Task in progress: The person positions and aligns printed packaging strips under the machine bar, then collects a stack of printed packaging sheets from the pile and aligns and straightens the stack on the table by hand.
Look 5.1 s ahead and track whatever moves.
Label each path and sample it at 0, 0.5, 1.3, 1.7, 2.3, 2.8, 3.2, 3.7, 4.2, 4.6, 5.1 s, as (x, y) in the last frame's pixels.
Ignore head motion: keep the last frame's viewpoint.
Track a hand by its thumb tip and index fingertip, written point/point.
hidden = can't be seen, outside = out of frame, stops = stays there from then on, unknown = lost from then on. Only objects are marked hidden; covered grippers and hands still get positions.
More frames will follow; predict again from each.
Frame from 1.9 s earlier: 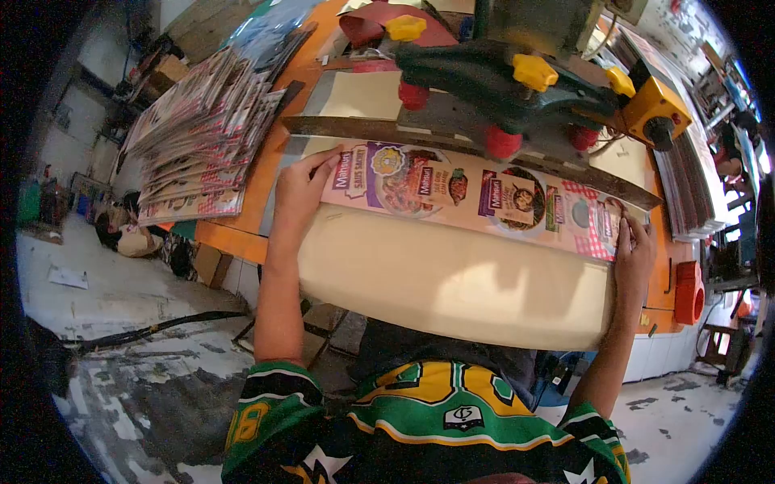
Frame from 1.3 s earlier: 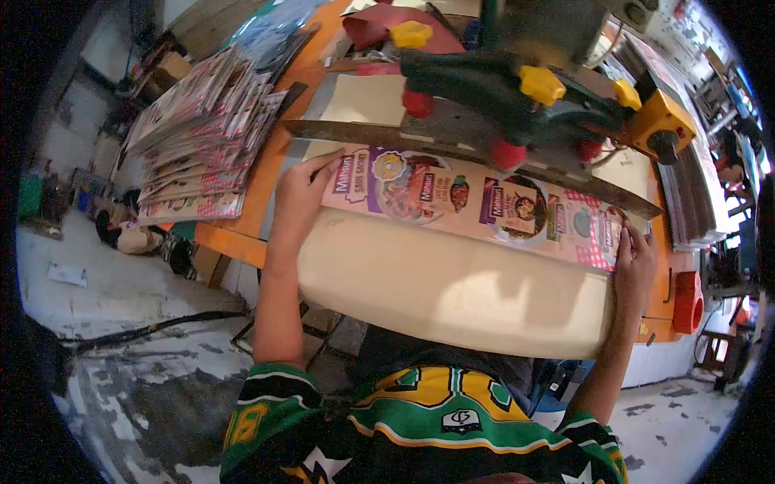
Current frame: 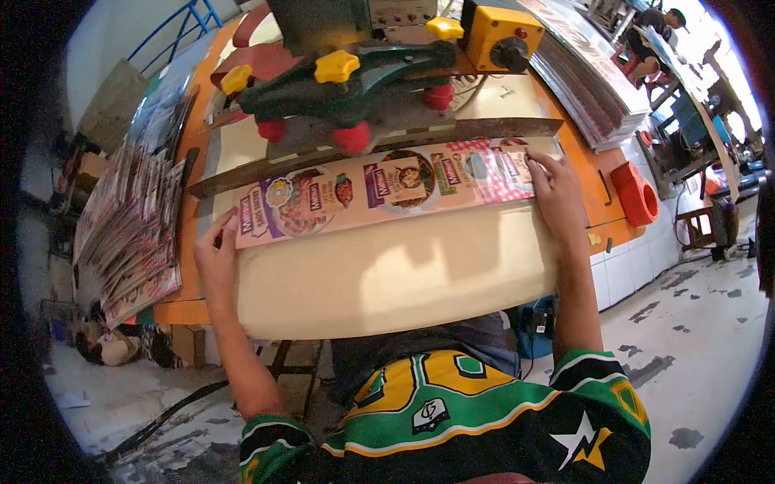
long printed packaging strip in clear plastic: (381, 190) (365, 191) (391, 184) (391, 183) (390, 182) (390, 183) (390, 182) (387, 184) stops
left hand: (233, 219)/(234, 209) (246, 250)/(238, 229) (248, 248)/(239, 226) (249, 246)/(240, 226) (249, 246)/(238, 224) (248, 246)/(239, 225) (248, 246)/(239, 224) (217, 315)/(230, 316) (313, 317)/(302, 306) (293, 298)/(284, 294) (296, 293)/(287, 290)
right hand: (534, 166)/(533, 155) (538, 183)/(533, 165) stops

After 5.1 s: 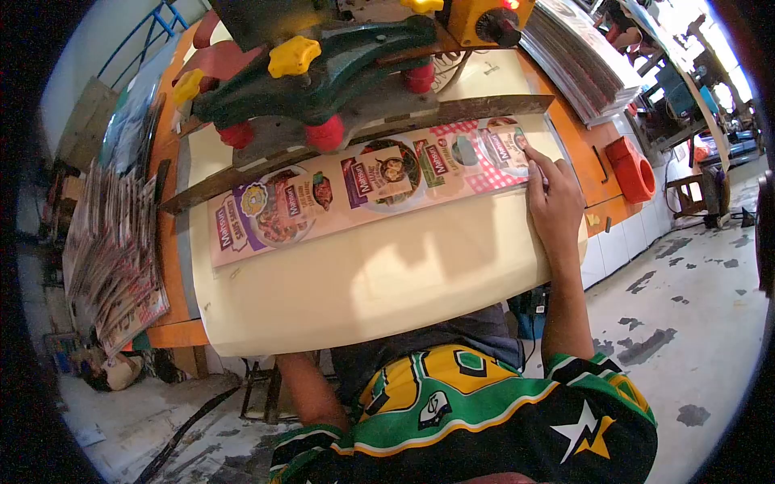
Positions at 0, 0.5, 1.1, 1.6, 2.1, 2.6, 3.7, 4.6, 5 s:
left hand: (288, 296)/(278, 294) (279, 297)/(270, 295) (273, 301)/(263, 298) (296, 302)/(285, 296) (346, 304)/(336, 294) (418, 328)/(414, 310) (430, 364)/(428, 360) (218, 224)/(202, 213) (214, 222)/(212, 204)
right hand: (536, 166)/(531, 148) (537, 167)/(532, 148) (536, 167)/(532, 148) (537, 167)/(531, 148) (537, 166)/(531, 149) (537, 166)/(532, 148) (539, 167)/(535, 150) (530, 142)/(527, 129) (527, 141)/(523, 129)

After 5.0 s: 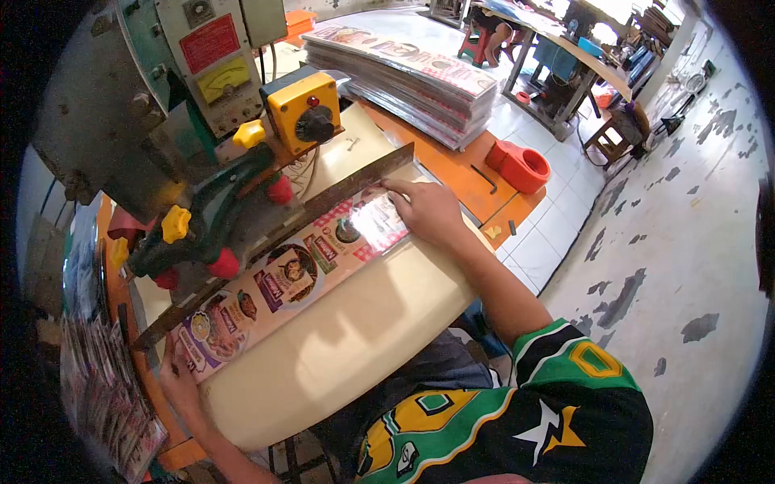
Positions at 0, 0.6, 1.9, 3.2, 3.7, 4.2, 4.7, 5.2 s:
long printed packaging strip in clear plastic: (283, 281) (283, 278) (278, 280) (277, 282) (271, 291) (268, 288) (259, 291) (262, 291)
left hand: (177, 351)/(171, 336) (177, 352)/(169, 339) (177, 349)/(167, 341) (173, 353)/(156, 341) (174, 353)/(163, 348) (170, 358)/(158, 347) (161, 362)/(151, 350) (167, 364)/(148, 349)
right hand: (395, 198)/(390, 187) (393, 197)/(389, 188) (391, 195)/(389, 180) (392, 195)/(390, 186) (392, 195)/(391, 178) (400, 186)/(396, 168) (400, 183)/(389, 173) (405, 199)/(390, 175)

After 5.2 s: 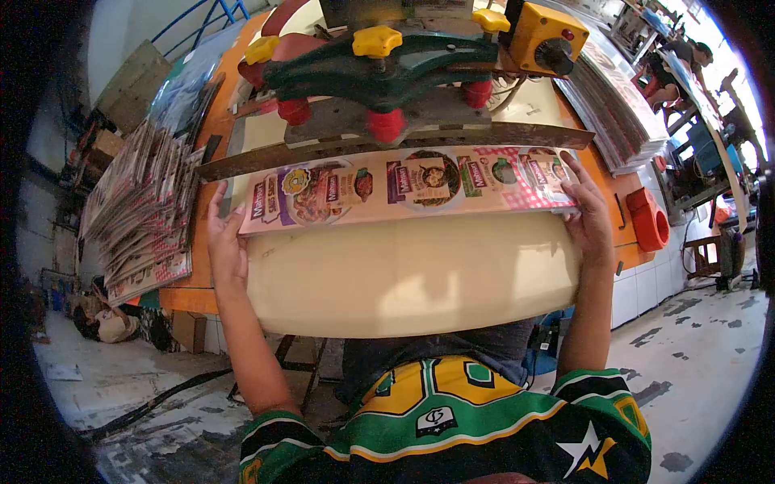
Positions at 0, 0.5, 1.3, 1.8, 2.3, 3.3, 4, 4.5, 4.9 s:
long printed packaging strip in clear plastic: (402, 186) (421, 206) (425, 214) (408, 212) (391, 215) (431, 196) (433, 209) (416, 204) (415, 207)
left hand: (242, 206)/(228, 183) (229, 207)/(229, 189) (200, 217)/(209, 209) (195, 224)/(199, 213) (200, 221)/(206, 228) (198, 213)/(205, 214) (200, 224)/(207, 233) stops
right hand: (570, 185)/(561, 158) (602, 195)/(570, 166) (613, 198)/(587, 171) (606, 181)/(584, 171) (592, 174)/(576, 168) (603, 181)/(586, 169) (604, 182)/(588, 175) (574, 193)/(584, 173) (507, 198)/(510, 173)

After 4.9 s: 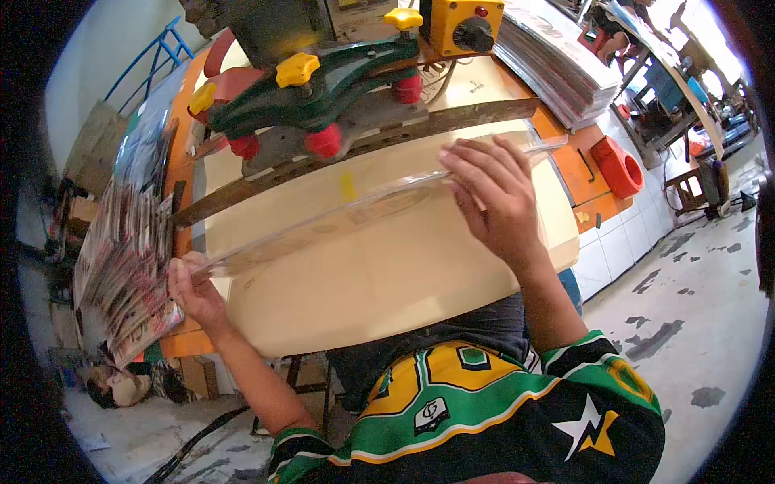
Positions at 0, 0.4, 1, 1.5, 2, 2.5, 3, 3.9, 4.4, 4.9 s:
long printed packaging strip in clear plastic: (369, 209) (371, 207) (363, 207) (374, 192) (363, 212) (326, 252) (313, 259) (325, 250) (317, 258) (314, 260)
left hand: (178, 265)/(189, 271) (212, 283)/(199, 261) (279, 257)/(262, 224) (186, 273)/(167, 254) (156, 289)/(157, 282) (164, 299)/(155, 295) (405, 209)/(391, 206) (467, 174)/(452, 174) (475, 186)/(469, 178) (475, 208)/(477, 207)
right hand: (456, 179)/(452, 155) (419, 190)/(415, 168) (478, 169)/(473, 145) (548, 141)/(549, 117) (539, 147)/(529, 144) (478, 183)/(472, 184) (460, 212)/(445, 195) (445, 219)/(436, 209) (445, 226)/(434, 209) (442, 255)/(427, 226)

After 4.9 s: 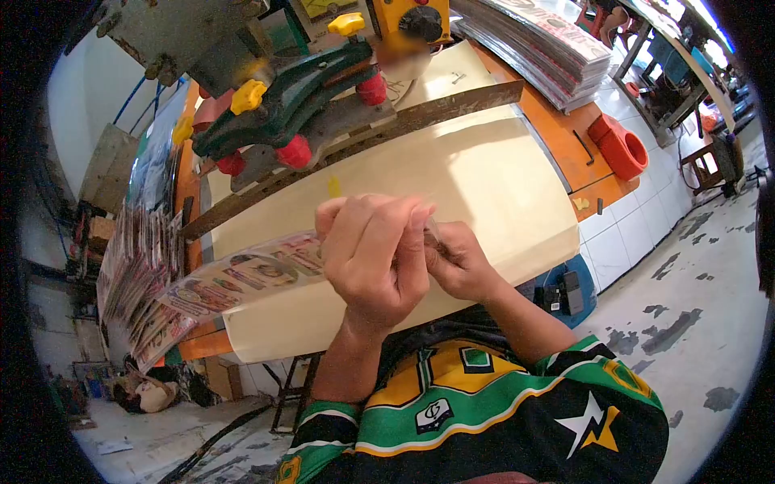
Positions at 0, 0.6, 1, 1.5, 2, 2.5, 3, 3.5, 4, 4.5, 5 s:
long printed packaging strip in clear plastic: (276, 266) (307, 282) (414, 254) (446, 214) (427, 220) (406, 231) (399, 261) (438, 311) (430, 272) (445, 221) (416, 230)
left hand: (418, 208)/(421, 206) (186, 254)/(215, 245) (112, 297)/(121, 286) (165, 279)/(164, 273) (283, 256)/(270, 229) (273, 241)/(270, 238) (152, 310)/(158, 307) (136, 343)/(138, 344) (136, 322)/(139, 325) (166, 288)/(165, 279) (243, 280)/(245, 276)
right hand: (409, 255)/(393, 227) (431, 282)/(401, 266) (601, 210)/(594, 187) (622, 181)/(613, 157) (622, 182)/(616, 156) (604, 215)/(595, 182) (587, 239)/(567, 222) (615, 234)/(600, 229) (623, 201)/(610, 195) (627, 160)/(616, 146) (631, 165)/(621, 145)

